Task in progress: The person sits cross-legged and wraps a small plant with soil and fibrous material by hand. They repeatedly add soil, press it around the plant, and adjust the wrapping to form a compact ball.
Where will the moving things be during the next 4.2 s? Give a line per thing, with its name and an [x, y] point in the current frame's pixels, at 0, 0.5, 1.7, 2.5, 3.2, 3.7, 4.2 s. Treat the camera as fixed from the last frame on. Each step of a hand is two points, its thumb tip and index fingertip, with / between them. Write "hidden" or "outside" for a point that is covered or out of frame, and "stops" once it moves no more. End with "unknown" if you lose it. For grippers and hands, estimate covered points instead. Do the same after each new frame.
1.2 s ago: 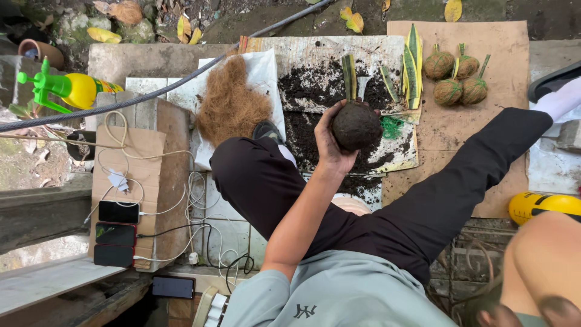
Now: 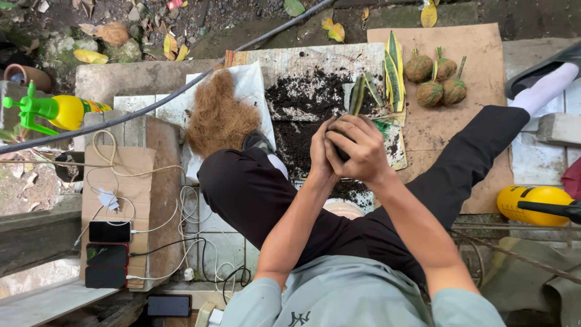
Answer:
dark soil ball with snake plant cutting: [346, 139] [338, 133] [340, 152] [370, 128] [386, 109] [385, 130] [378, 115]
left hand: [328, 119]/[345, 117] [321, 109]/[339, 109] [305, 115]/[346, 124] [385, 125]/[375, 112] [405, 134]/[378, 88] [393, 150]/[394, 111] [382, 122]/[365, 92]
right hand: [326, 140]/[330, 133] [359, 125]/[343, 108] [321, 151]/[320, 139] [392, 98]/[367, 101] [421, 92]/[403, 69] [405, 97]/[381, 92] [405, 101]/[385, 86]

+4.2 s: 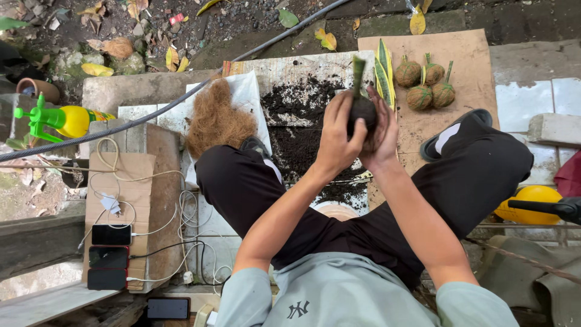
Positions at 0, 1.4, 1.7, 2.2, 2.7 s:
dark soil ball with snake plant cutting: [361, 115] [363, 127] [361, 130] [345, 118] [367, 132]
left hand: [363, 120]/[348, 94] [375, 125]/[364, 107] [372, 131]/[364, 119] [346, 105]/[341, 98] [379, 129]/[371, 113]
right hand: [386, 102]/[367, 89] [377, 109]/[360, 113] [373, 114]/[360, 118] [380, 111]/[364, 94] [383, 108]/[364, 108]

